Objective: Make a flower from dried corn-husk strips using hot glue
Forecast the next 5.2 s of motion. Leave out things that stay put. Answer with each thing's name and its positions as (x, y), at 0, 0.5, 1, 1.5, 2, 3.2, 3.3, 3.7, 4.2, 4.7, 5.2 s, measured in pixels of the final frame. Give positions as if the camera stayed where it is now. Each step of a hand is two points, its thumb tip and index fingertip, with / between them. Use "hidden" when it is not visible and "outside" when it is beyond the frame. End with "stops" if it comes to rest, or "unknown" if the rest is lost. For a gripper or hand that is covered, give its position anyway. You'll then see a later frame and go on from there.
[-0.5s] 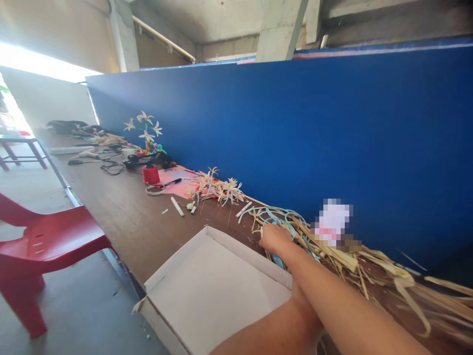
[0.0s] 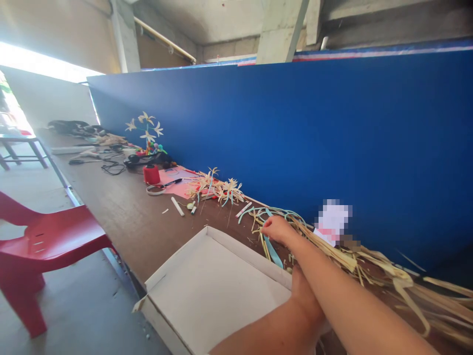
wide pale yellow corn-husk piece: (264, 240) (269, 221) (377, 265) (382, 305) (380, 308) (375, 314) (376, 315) (382, 322) (374, 312) (374, 306) (377, 302)
right hand: (263, 232)/(265, 231) (268, 213)/(270, 210) (391, 262)/(391, 261) (384, 306)/(379, 310) (385, 313)/(378, 316) (379, 314)/(368, 309) (379, 313)/(366, 306) (387, 313)/(375, 307) (381, 315)/(367, 307) (380, 319)/(367, 311) (382, 319)/(371, 317)

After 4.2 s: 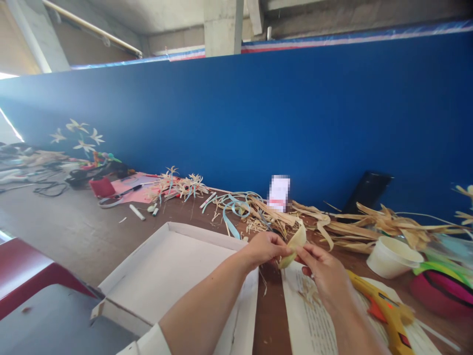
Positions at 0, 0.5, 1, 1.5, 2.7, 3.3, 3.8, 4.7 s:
wide pale yellow corn-husk piece: (294, 247) (294, 242) (295, 239) (247, 208) (225, 209) stops
thin corn-husk strip: hidden hidden hidden (305, 249) (298, 246) (280, 238) (278, 239) (285, 239)
left hand: (296, 250)/(284, 252) (295, 247)/(286, 247) (293, 249)/(289, 250) (268, 214)/(266, 217) (296, 247)/(292, 245) (282, 230)/(277, 234) (278, 226)/(274, 231) (285, 231)/(280, 234)
right hand: (297, 246)/(294, 246) (296, 249)/(293, 249) (297, 249)/(295, 251) (307, 245)/(305, 246) (291, 248)/(289, 249) (279, 255)/(278, 256) (280, 253)/(280, 254) (288, 243)/(281, 246)

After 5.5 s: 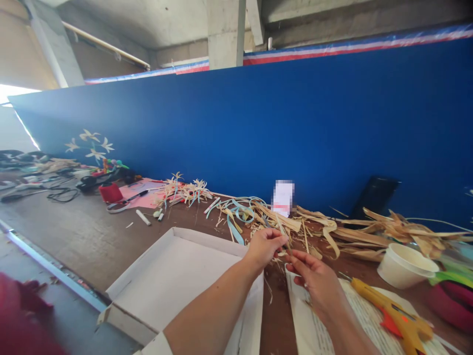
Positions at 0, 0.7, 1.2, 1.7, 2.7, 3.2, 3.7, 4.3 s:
left hand: (290, 237)/(285, 241) (289, 241)/(288, 243) (286, 238)/(285, 241) (283, 236)/(282, 240) (287, 236)/(283, 240) (284, 233)/(280, 240) (279, 230)/(277, 237) (288, 238)/(286, 240)
right hand: (291, 255)/(288, 252) (288, 255)/(285, 253) (284, 262)/(280, 255) stops

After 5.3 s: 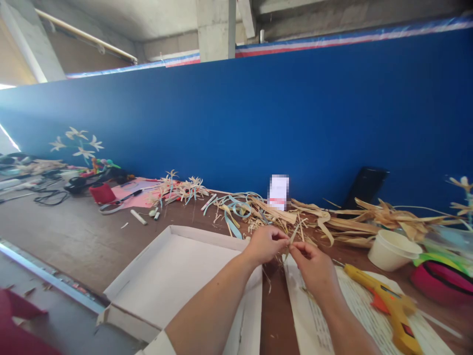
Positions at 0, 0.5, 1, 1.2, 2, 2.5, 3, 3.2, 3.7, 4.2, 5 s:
thin corn-husk strip: (293, 238) (293, 237) (290, 240) (291, 239) (283, 246) (293, 233) (294, 245) (309, 247) (322, 252) (314, 239) (302, 239)
left hand: (289, 241)/(289, 242) (289, 243)/(290, 245) (287, 247)/(286, 249) (287, 249)/(286, 250) (270, 237)/(273, 242) (268, 234)/(271, 236) (273, 237)/(276, 242) (267, 232)/(269, 237) (260, 222)/(263, 226) (260, 223)/(258, 215) (297, 242)/(300, 246)
right hand: (291, 246)/(290, 248) (293, 243)/(291, 243) (292, 247)/(291, 249) (292, 247)/(291, 249) (291, 245)/(292, 247) (299, 237)/(300, 234) (299, 242)/(299, 244) (328, 242)/(326, 242) (336, 242)/(335, 241) (327, 235)/(322, 230) (307, 240)/(304, 234)

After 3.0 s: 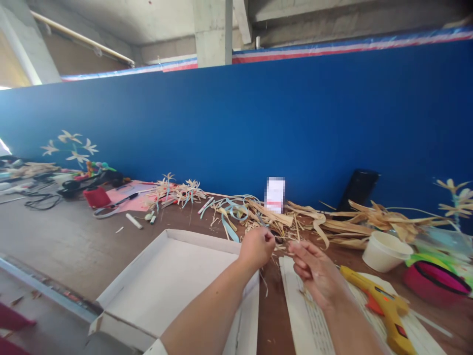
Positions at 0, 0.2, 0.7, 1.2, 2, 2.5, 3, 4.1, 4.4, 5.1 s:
thin corn-husk strip: (290, 248) (305, 249) (317, 254) (309, 241) (298, 242) (299, 248) (304, 250) (307, 252) (296, 240) (299, 247)
left hand: (270, 240)/(273, 245) (263, 235)/(266, 240) (257, 225)/(260, 229) (257, 226)/(254, 218) (293, 245)/(296, 248) (292, 254)/(290, 255) (296, 259)/(291, 261) (295, 260)/(292, 260) (289, 252)/(285, 253) (288, 255)/(286, 255)
right hand: (295, 244)/(295, 247) (323, 244)/(321, 245) (330, 244)/(329, 243) (322, 237)/(317, 233) (303, 242)/(300, 237) (306, 240)/(302, 238) (318, 239)/(314, 236) (324, 240)/(323, 239) (320, 234)/(310, 233) (306, 240)/(307, 239)

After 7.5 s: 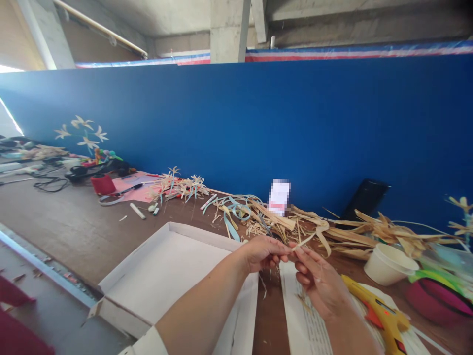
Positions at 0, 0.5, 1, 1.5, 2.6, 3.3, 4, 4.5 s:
thin corn-husk strip: (300, 245) (300, 246) (299, 250) (299, 251) (297, 253) (303, 254) (300, 255) (304, 256)
left hand: (293, 250)/(289, 254) (296, 254)/(290, 258) (298, 256)/(292, 259) (295, 256)/(293, 263) (296, 256)/(289, 257) (302, 262)/(295, 258) (299, 257)/(296, 260) (300, 260)/(296, 263)
right hand: (297, 250)/(293, 244) (297, 249)/(294, 246) (298, 249)/(298, 249) (298, 248)/(297, 249) (296, 249)/(300, 253) (304, 246)/(309, 254) (304, 247)/(304, 247) (307, 245)/(311, 256)

